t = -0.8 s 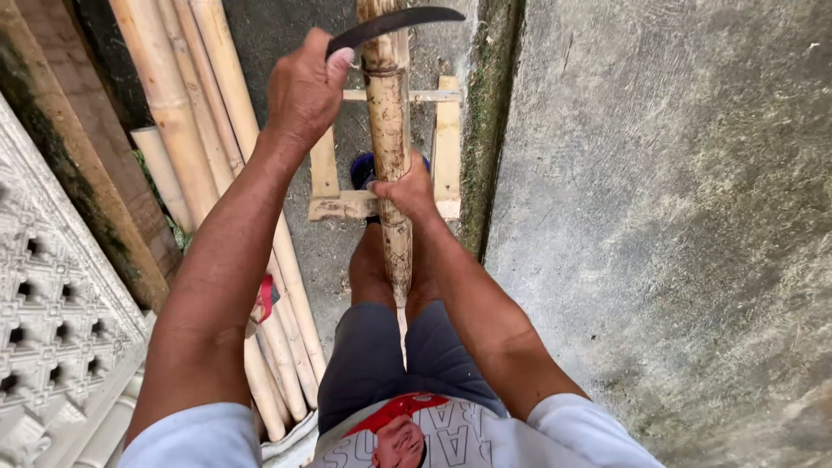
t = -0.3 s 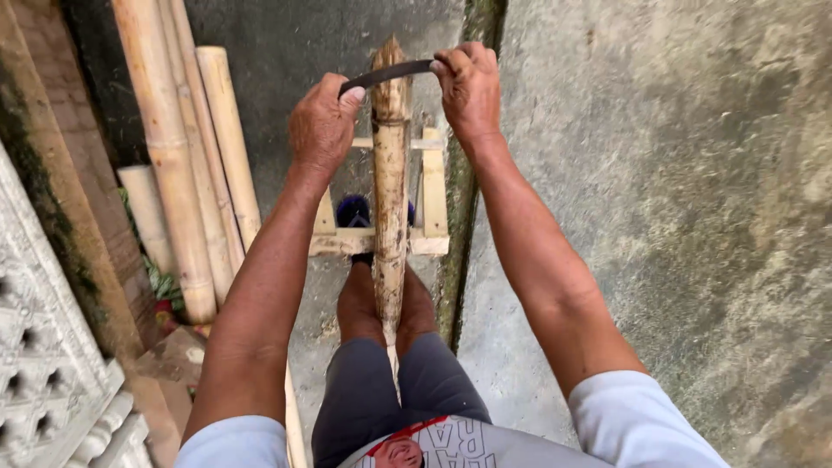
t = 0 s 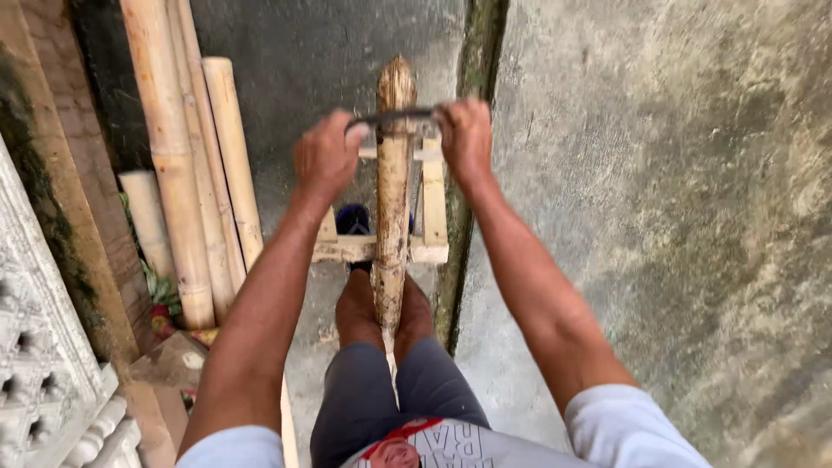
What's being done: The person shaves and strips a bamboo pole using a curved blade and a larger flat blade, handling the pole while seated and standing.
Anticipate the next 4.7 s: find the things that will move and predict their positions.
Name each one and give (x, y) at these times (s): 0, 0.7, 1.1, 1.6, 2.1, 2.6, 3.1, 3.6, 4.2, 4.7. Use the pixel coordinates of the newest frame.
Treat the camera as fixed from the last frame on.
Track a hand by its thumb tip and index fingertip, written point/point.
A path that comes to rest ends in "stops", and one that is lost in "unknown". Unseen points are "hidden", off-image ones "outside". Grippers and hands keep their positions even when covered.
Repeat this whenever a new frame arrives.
curved dark blade: (393, 116) (401, 113) (390, 92) (395, 106) (409, 128) (417, 112) (411, 80) (417, 114) (408, 89) (418, 106)
mottled bamboo pole: (393, 198) (393, 198) (393, 198) (393, 198) (398, 195) (402, 182) (405, 185) (406, 181) (405, 185) (407, 177)
left hand: (362, 130)/(353, 132) (362, 123)/(353, 128) (355, 114)/(350, 122) (363, 120)/(355, 127) (376, 121)/(363, 125) (379, 124)/(370, 128) (384, 123)/(370, 128) (383, 124)/(369, 129) (382, 129)/(370, 131) (389, 133)/(374, 132)
right hand: (434, 112)/(437, 108) (441, 107)/(443, 110) (443, 98)/(447, 97) (446, 108)/(447, 105) (375, 233)/(419, 210) (378, 226)/(417, 196) (380, 228)/(422, 199) stops

